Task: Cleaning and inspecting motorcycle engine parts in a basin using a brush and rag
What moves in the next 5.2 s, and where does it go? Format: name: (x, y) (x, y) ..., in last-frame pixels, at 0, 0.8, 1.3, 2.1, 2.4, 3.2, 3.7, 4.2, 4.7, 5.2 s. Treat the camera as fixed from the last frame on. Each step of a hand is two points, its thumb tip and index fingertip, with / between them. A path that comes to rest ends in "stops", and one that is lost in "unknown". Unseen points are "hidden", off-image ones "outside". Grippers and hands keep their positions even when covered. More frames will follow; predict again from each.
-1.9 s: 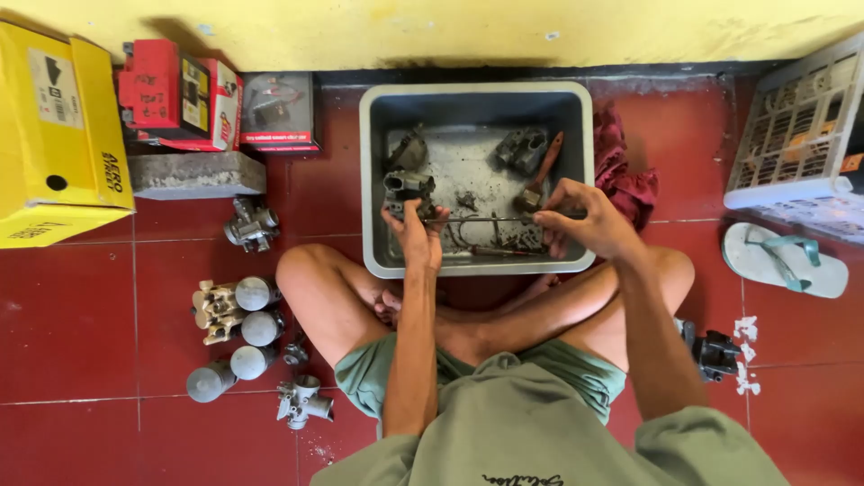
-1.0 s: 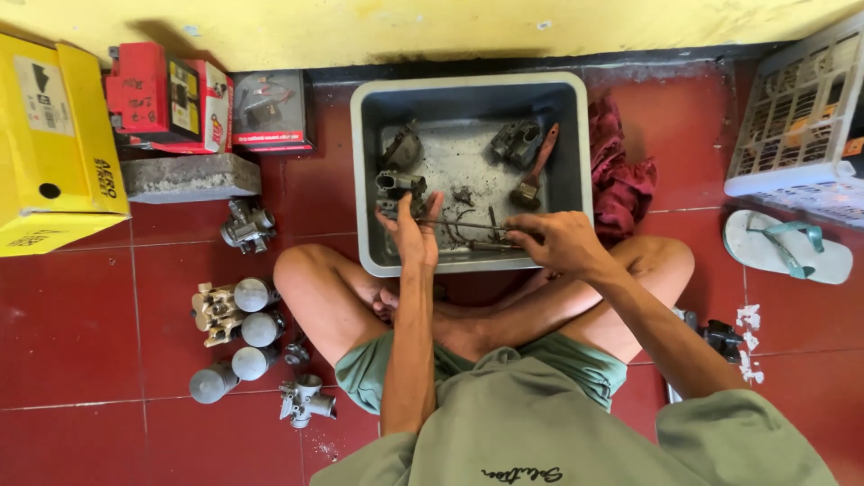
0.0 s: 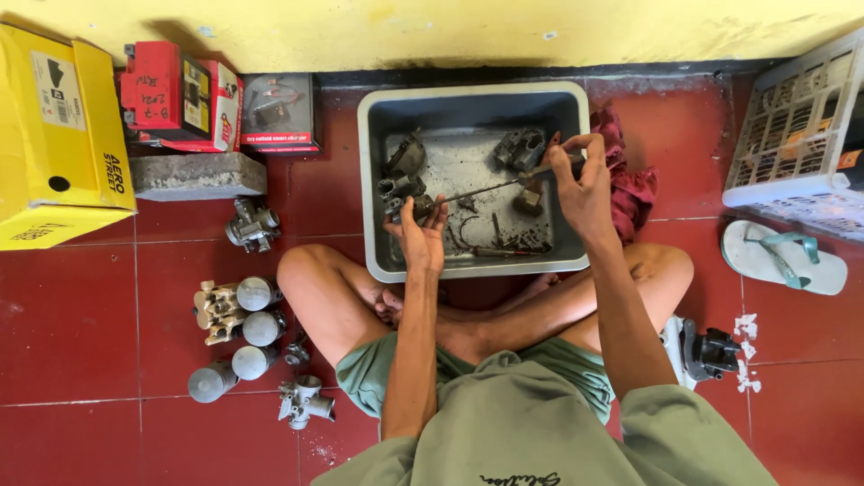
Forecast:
right hand: (557, 145)/(563, 148) (572, 157)/(573, 140) (575, 160)/(572, 152) (581, 154)/(574, 162) (581, 151)/(573, 164) (579, 172)/(574, 160) (577, 156)/(574, 162) (579, 161)/(572, 157) (577, 164)/(574, 158) (583, 155)/(572, 170)

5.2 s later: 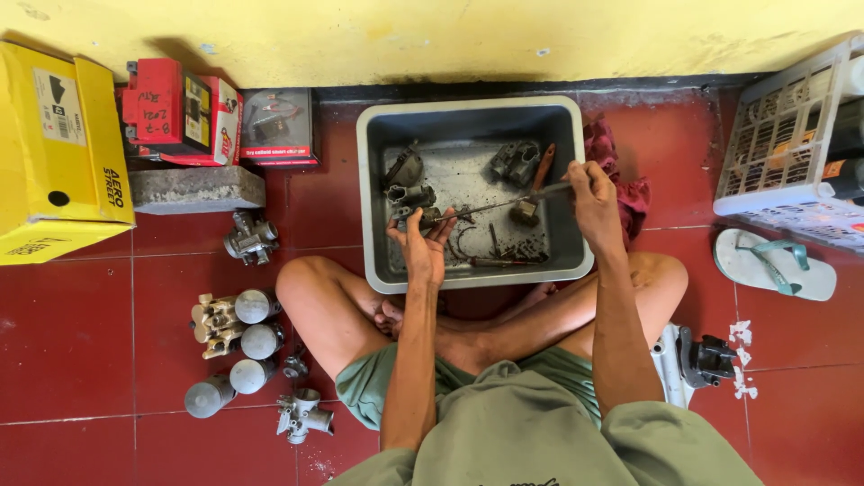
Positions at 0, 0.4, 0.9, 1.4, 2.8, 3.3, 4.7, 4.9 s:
long black-handled screwdriver: (522, 198) (524, 197) (525, 200) (524, 193) (526, 195) (520, 183) (485, 195) (485, 195)
small metal carburetor screw: hidden hidden hidden hidden hidden hidden (464, 207) (482, 210)
right hand: (575, 167)/(565, 182) (570, 179)/(568, 171) (571, 168)/(562, 183) (563, 179)/(563, 169) (565, 184)/(567, 174) (542, 195)/(548, 192) (469, 211)/(468, 206) (493, 212)/(493, 210)

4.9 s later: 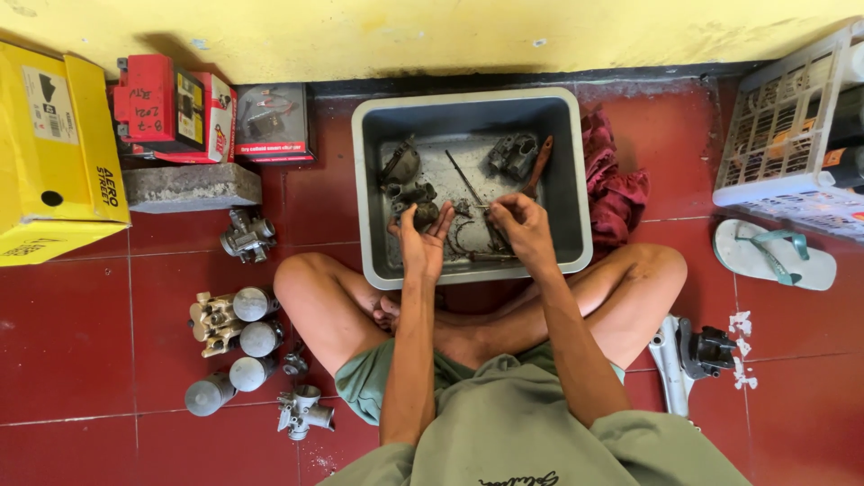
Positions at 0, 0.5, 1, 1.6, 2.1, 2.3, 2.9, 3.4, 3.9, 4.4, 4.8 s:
dirty metal carburetor body: (413, 204) (420, 211) (436, 197) (418, 204) (416, 200) (430, 197) (463, 168) (459, 169) (461, 185) (473, 195) (465, 200)
paintbrush with red-orange handle: (536, 171) (536, 171) (536, 171) (502, 192) (448, 220) (446, 210) (483, 223) (524, 192) (518, 204) (552, 199) (537, 199)
left hand: (416, 203)/(401, 211) (416, 207)/(411, 218) (425, 210)/(434, 207) (410, 213)/(421, 210) (413, 207)/(434, 202) (424, 203)/(436, 198) (439, 169)/(473, 166) (450, 178)/(467, 167) (494, 218)/(432, 162) (448, 186)/(442, 166) (471, 208)/(439, 173)
right hand: (492, 209)/(492, 206) (529, 231)/(525, 225) (509, 215)/(510, 209) (467, 199)/(473, 185) (425, 234)/(432, 227) (445, 225)/(445, 204) (484, 231)/(479, 201) (516, 206)/(515, 181) (517, 221)/(501, 202) (535, 203)/(527, 188) (545, 211)/(523, 194)

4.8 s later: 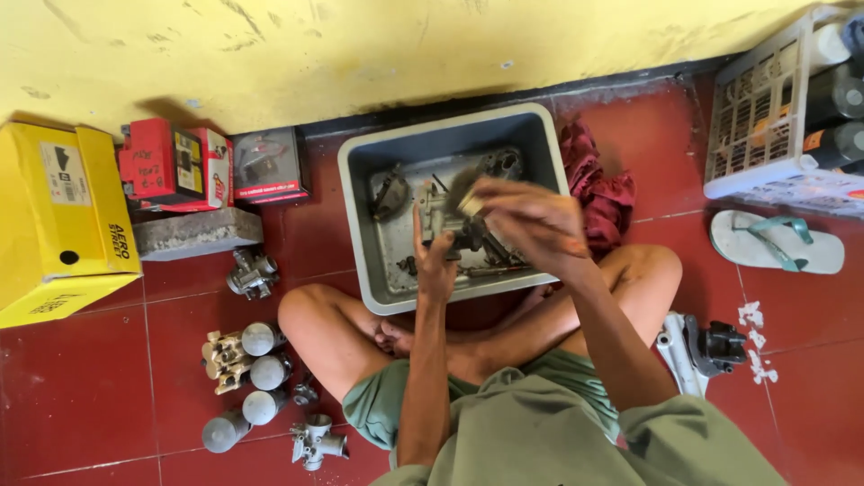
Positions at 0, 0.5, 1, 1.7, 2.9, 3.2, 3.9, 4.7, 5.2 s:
dirty metal carburetor body: (443, 220) (450, 221) (435, 217) (437, 221) (425, 225) (428, 229) (426, 236) (470, 232) (549, 200)
paintbrush with red-orange handle: (495, 212) (502, 194) (498, 236) (507, 231) (482, 241) (478, 243) (517, 202) stops
left hand: (448, 227)/(417, 197) (462, 236)/(434, 180) (415, 216)/(430, 205) (404, 214)/(423, 212) (392, 234)/(427, 207) (393, 235)/(433, 211) (394, 235)/(431, 220) (441, 214)/(462, 221) (534, 173)/(551, 187)
right hand: (504, 222)/(485, 208) (481, 195)/(476, 186) (492, 239)/(482, 236) (493, 227)/(489, 211) (487, 253)/(480, 244) (479, 251)/(479, 244) (507, 216)/(521, 223) (509, 228)/(511, 211) (560, 244)/(573, 238)

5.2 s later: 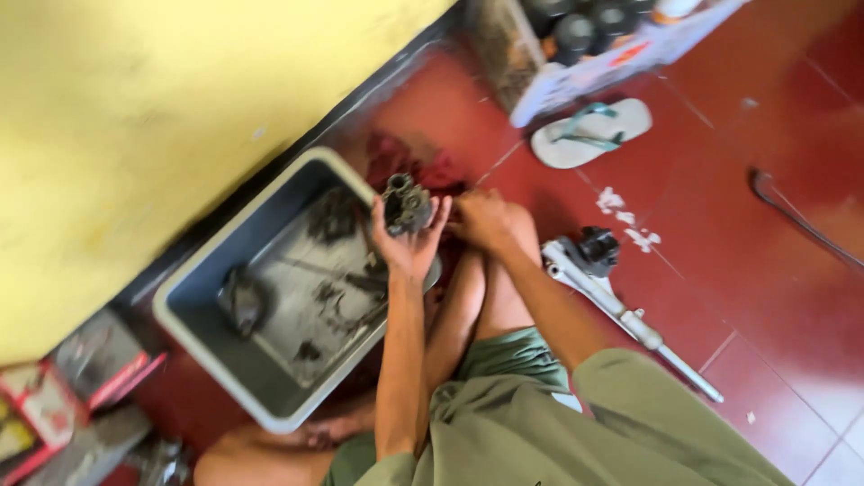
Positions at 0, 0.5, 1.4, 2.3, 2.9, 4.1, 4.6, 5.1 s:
dirty metal carburetor body: (405, 205) (414, 195) (304, 308) (309, 314) (309, 311) (304, 318) (312, 306) (319, 308)
dark red rag: (416, 170) (435, 162) (347, 236) (343, 247) (324, 263) (319, 288) (338, 271) (345, 265)
left hand: (376, 192)/(401, 192) (383, 179)/(415, 183) (259, 318)/(296, 293) (290, 315)/(306, 297) (294, 321)/(309, 301) (268, 334)/(265, 307) (292, 299)/(296, 283) (296, 304)/(296, 288)
right hand: (451, 225)/(459, 213) (460, 186)/(465, 188) (344, 282)/(343, 272) (348, 326)/(333, 314) (333, 298)/(324, 280) (346, 291)/(340, 296) (356, 314)/(351, 308) (360, 318)/(344, 307)

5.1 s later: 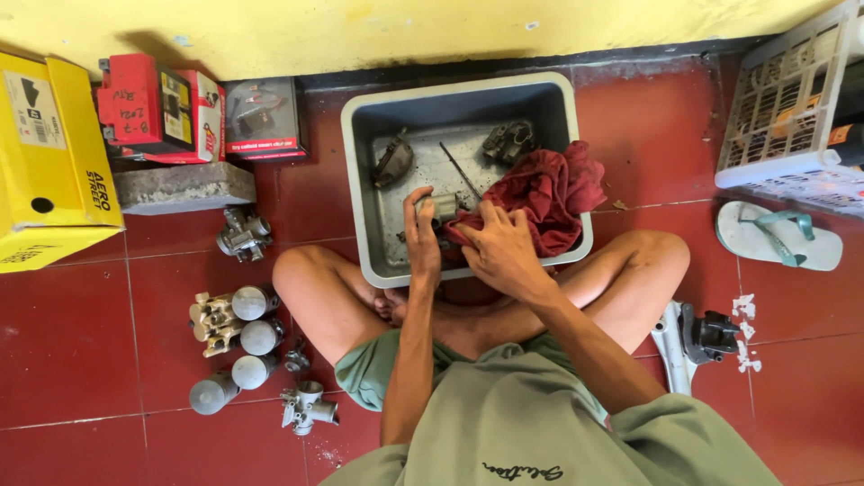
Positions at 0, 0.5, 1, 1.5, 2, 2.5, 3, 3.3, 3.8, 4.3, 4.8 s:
left hand: (429, 199)/(431, 186) (408, 198)/(415, 187) (419, 201)/(425, 194) (427, 200)/(441, 200) (416, 198)/(425, 187) (418, 208)/(425, 175) (415, 215)/(420, 180) (430, 216)/(433, 184) (431, 209)/(432, 182) (436, 206)/(440, 185) (443, 202)/(445, 180)
right hand: (466, 249)/(459, 230) (485, 244)/(488, 232) (482, 230)/(481, 226) (472, 244)/(472, 234) (458, 246)/(461, 241) (486, 225)/(496, 230) (463, 240)/(471, 240) (465, 242)/(475, 238) (468, 237)/(481, 234) (461, 236)/(473, 236) (457, 251)/(469, 238)

